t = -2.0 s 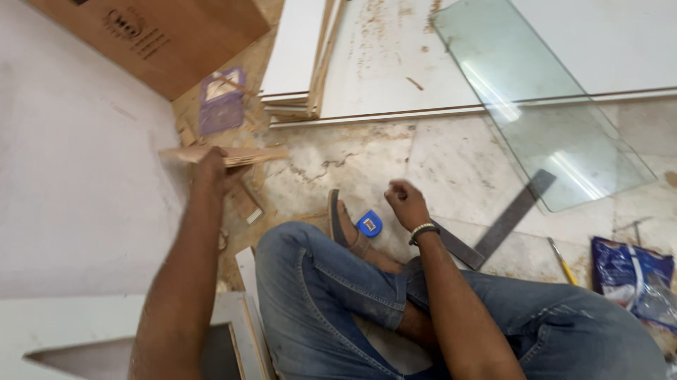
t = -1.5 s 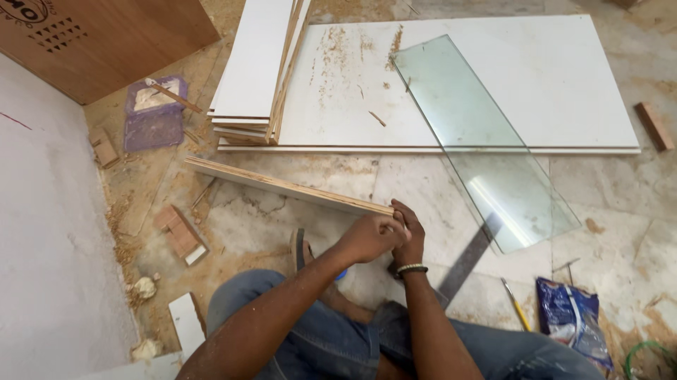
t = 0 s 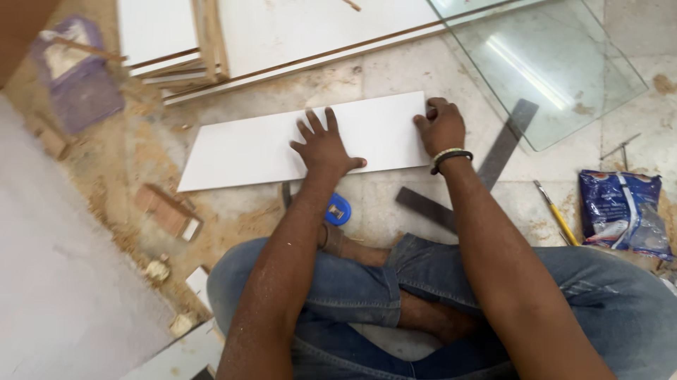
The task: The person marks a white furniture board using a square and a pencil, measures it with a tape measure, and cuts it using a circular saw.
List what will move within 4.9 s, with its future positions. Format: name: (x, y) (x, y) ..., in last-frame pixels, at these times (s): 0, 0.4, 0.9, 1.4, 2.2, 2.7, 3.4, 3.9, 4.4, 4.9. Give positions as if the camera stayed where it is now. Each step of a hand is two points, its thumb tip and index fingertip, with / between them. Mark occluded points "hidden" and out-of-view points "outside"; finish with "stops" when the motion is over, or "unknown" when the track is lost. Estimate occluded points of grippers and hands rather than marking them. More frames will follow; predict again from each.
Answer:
blue tape measure: (336, 210) (356, 201) (389, 169) (336, 130) (341, 109) (341, 107) (343, 103) (344, 104) (345, 103) (349, 98)
left hand: (366, 165)/(328, 109) (356, 221)/(339, 197) (411, 175)/(394, 166) (345, 137)/(338, 122) (352, 110)/(351, 107) (357, 108)/(353, 104) (357, 106)/(353, 101) (359, 105)/(354, 100) (363, 105)/(360, 100) (372, 98)/(369, 93)
right hand: (416, 119)/(430, 102) (403, 154)/(425, 124) (397, 152)/(398, 155) (447, 99)/(447, 101) (433, 98)/(437, 88) (444, 92)/(444, 86) (443, 90)/(444, 84) (444, 90)/(445, 84) (483, 59)/(488, 51) (395, 129)/(393, 120)

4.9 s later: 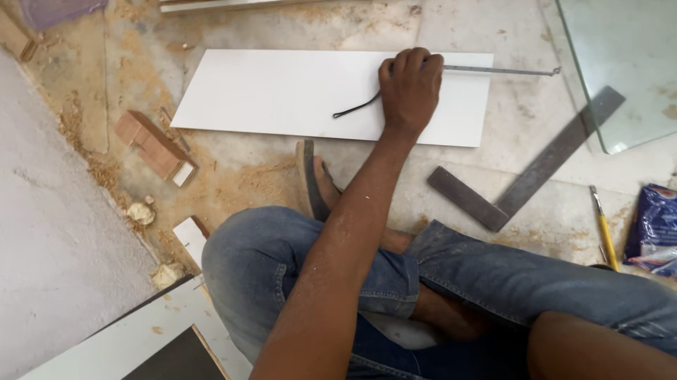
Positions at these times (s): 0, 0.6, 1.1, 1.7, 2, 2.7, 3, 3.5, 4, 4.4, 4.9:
light blue pencil: hidden (495, 75) (533, 68) (526, 72) (528, 71) (542, 76) (535, 74) (530, 81) stops
left hand: (438, 69)/(436, 63) (448, 78)/(445, 76) (437, 78)/(435, 75) stops
right hand: (451, 110)/(452, 100) (489, 81)/(492, 76) (519, 71)/(519, 72) (516, 72)/(518, 76) (510, 74)/(517, 78) (567, 51)/(519, 71) (524, 62)/(518, 66) (514, 76)/(515, 73) (516, 81)/(510, 79) (514, 80)/(520, 75) (508, 81)/(513, 79)

